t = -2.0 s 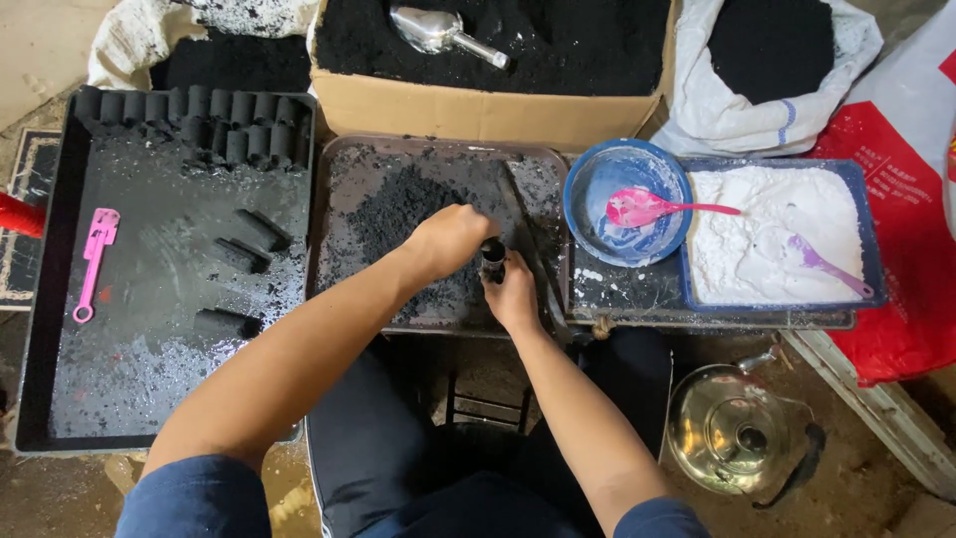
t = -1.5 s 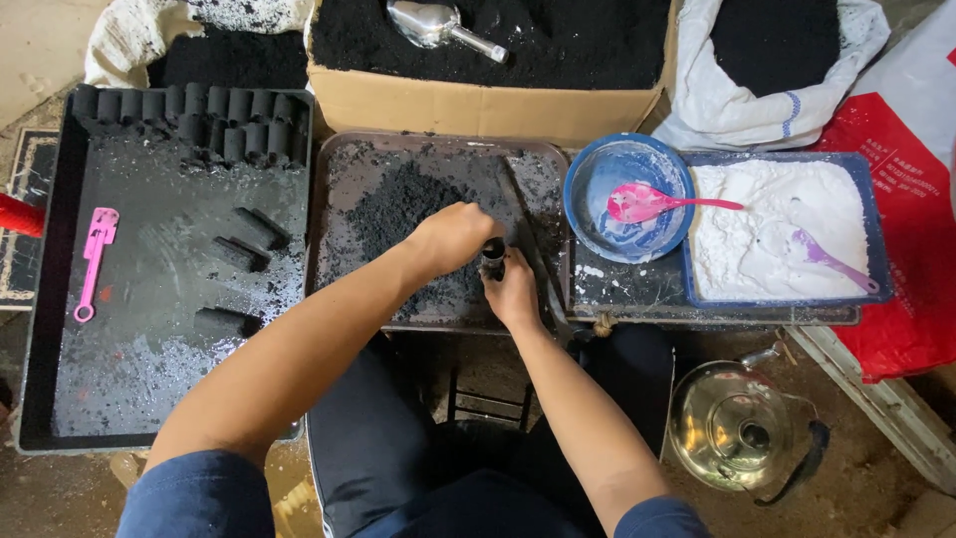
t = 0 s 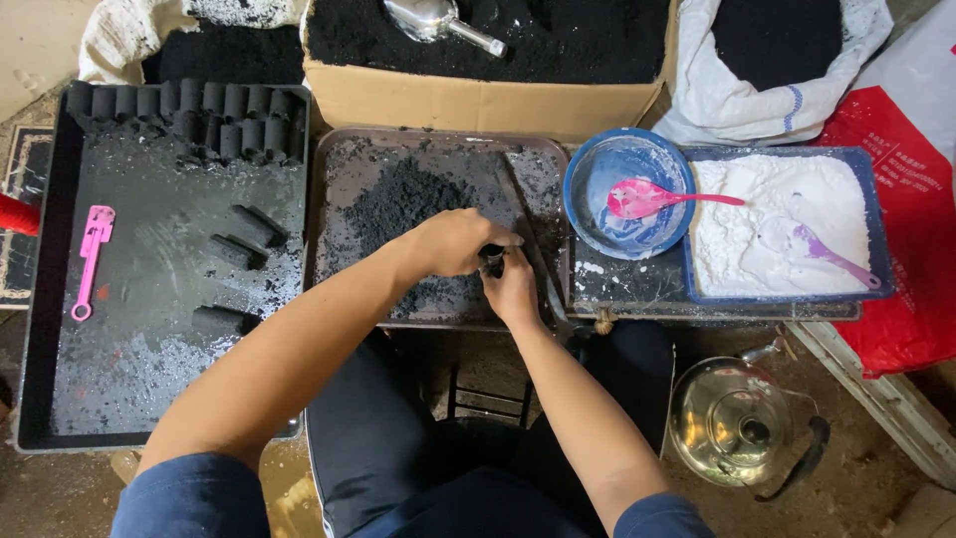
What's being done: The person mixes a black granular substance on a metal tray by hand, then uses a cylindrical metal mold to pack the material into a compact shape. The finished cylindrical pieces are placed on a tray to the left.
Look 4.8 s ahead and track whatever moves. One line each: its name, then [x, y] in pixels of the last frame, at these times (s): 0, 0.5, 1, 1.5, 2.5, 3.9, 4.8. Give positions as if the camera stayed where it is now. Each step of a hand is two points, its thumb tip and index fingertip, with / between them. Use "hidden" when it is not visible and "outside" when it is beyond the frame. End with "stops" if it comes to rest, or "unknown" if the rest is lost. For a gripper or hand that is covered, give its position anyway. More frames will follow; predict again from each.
left hand: [484, 254]/[508, 247] [435, 232]/[432, 193] [420, 223]/[386, 203] [400, 224]/[396, 203] [427, 224]/[431, 223] [479, 239]/[484, 240] [490, 242]/[500, 239]

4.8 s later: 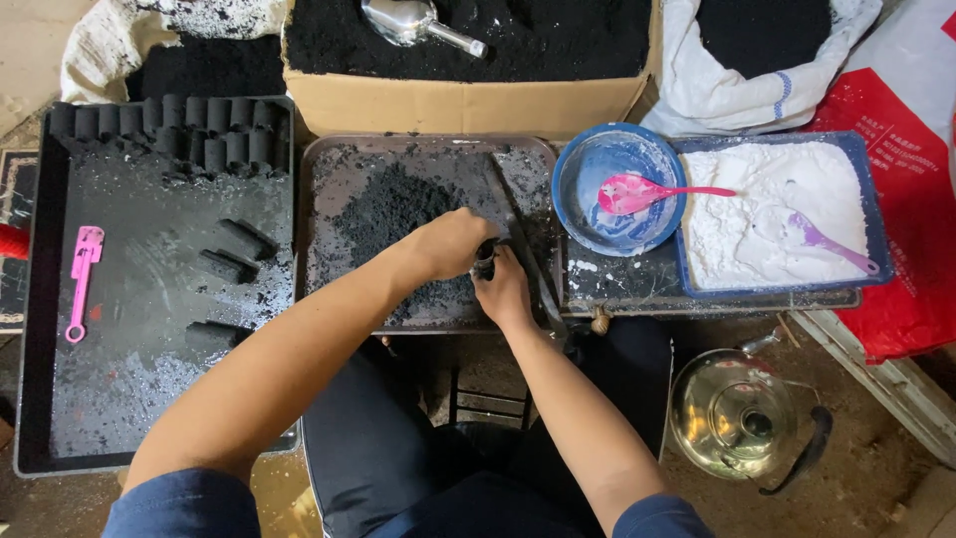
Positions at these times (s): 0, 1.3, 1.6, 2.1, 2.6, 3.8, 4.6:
left hand: [477, 249]/[487, 245] [469, 247]/[487, 240] [464, 252]/[475, 244] [429, 236]/[445, 208] [378, 234]/[360, 227] [397, 239]/[409, 215] [475, 235]/[485, 234]

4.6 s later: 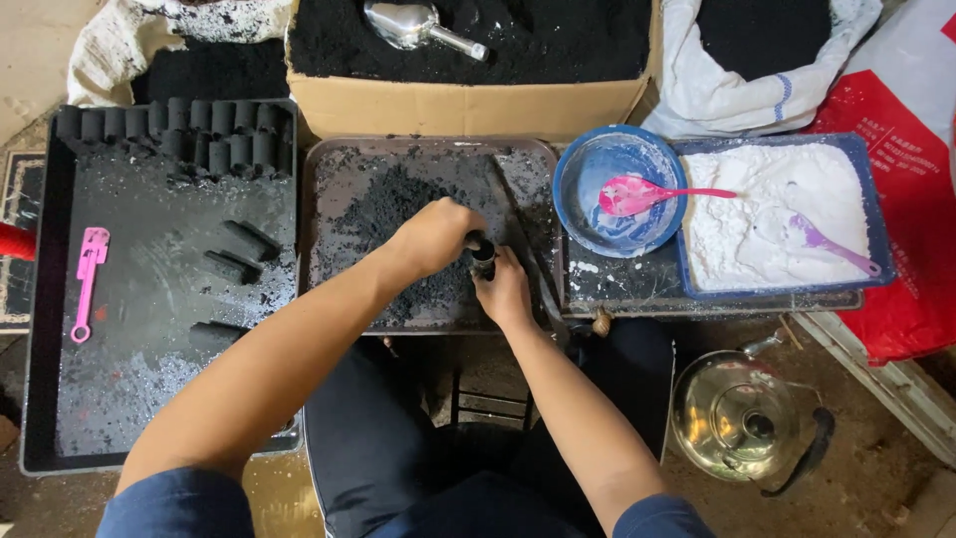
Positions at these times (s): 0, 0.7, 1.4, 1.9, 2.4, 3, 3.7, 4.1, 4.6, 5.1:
left hand: [474, 237]/[485, 236] [469, 235]/[489, 235] [476, 248]/[500, 240] [449, 235]/[475, 222] [409, 282]/[430, 252] [398, 252]/[411, 241] [459, 238]/[478, 230] [465, 238]/[483, 233] stops

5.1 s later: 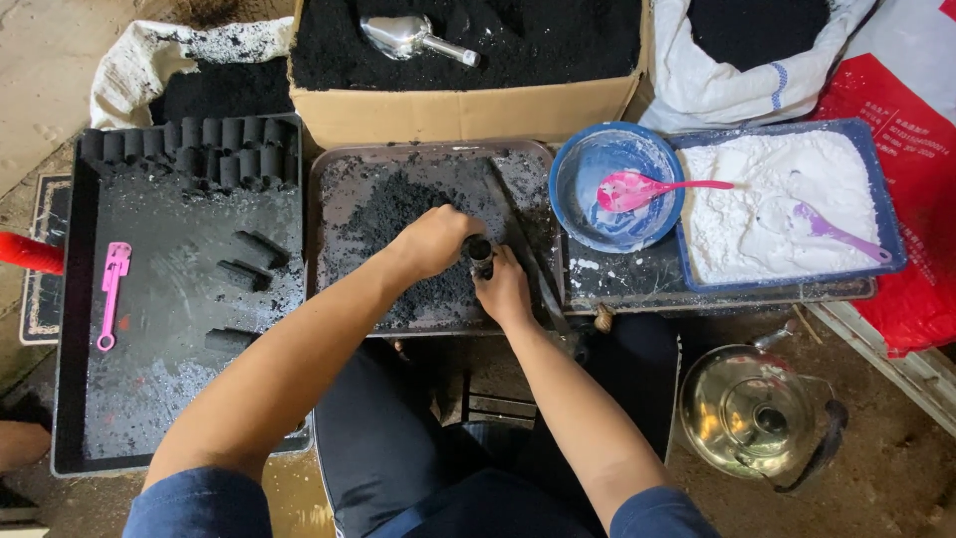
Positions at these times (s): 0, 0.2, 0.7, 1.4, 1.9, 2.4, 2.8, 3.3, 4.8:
left hand: [461, 238]/[485, 234] [465, 237]/[486, 233] [457, 237]/[485, 234] [440, 277]/[444, 243] [474, 278]/[475, 244] stops
right hand: [479, 271]/[489, 248] [478, 270]/[490, 247] [479, 272]/[489, 248] [478, 272]/[486, 250] [487, 279]/[489, 269] [449, 239]/[481, 225] [455, 258]/[478, 235] [483, 253]/[490, 233] [488, 242]/[495, 245]

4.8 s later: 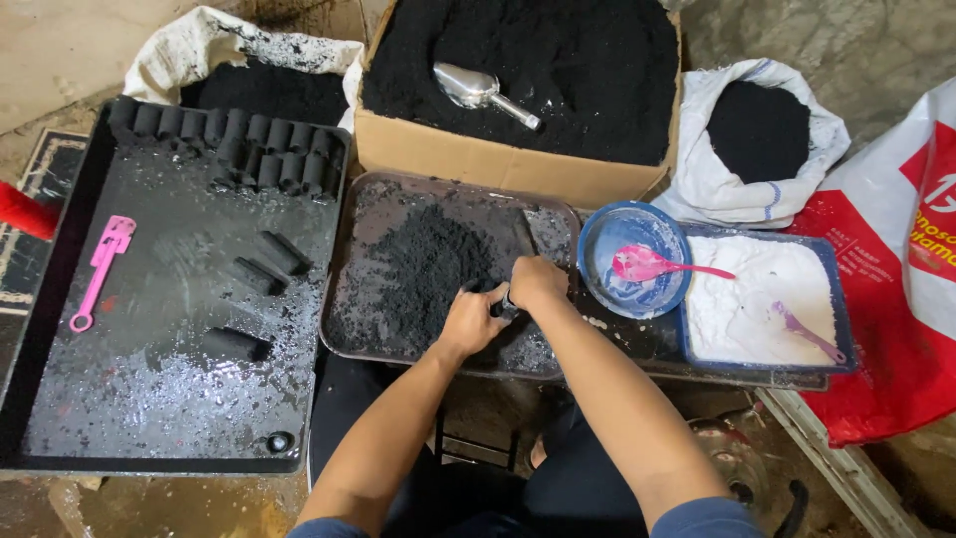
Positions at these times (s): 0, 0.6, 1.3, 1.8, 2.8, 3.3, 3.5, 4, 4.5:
left hand: [507, 322]/[506, 289] [507, 318]/[507, 288] [509, 319]/[509, 289] [510, 321]/[509, 286] [508, 318]/[505, 285] [505, 320]/[504, 289] [506, 322]/[508, 289] [481, 323]/[495, 285] [457, 318]/[424, 272]
right hand: [524, 288]/[528, 292] [526, 294]/[533, 293] [518, 286]/[524, 293] [521, 283]/[525, 296] [520, 294]/[523, 306] [524, 288]/[536, 285] [537, 302]/[535, 285] [512, 310]/[524, 281] [510, 314]/[522, 287]

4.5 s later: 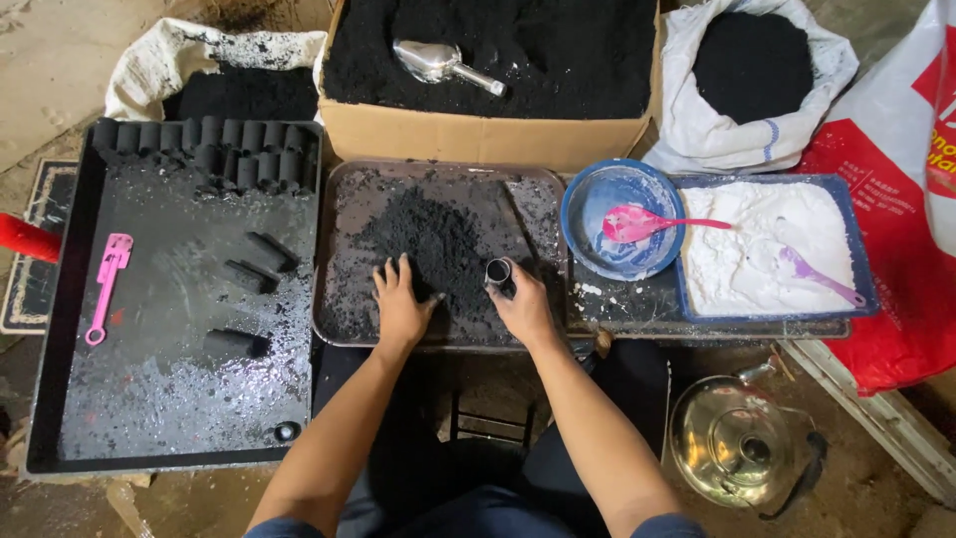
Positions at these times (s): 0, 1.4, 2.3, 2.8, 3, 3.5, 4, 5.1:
left hand: [439, 298]/[402, 256] [489, 255]/[499, 254] [486, 263]/[507, 259] [494, 278]/[513, 262] [474, 260]/[486, 258] [438, 304]/[419, 251] [410, 301]/[418, 279] [482, 263]/[486, 267]

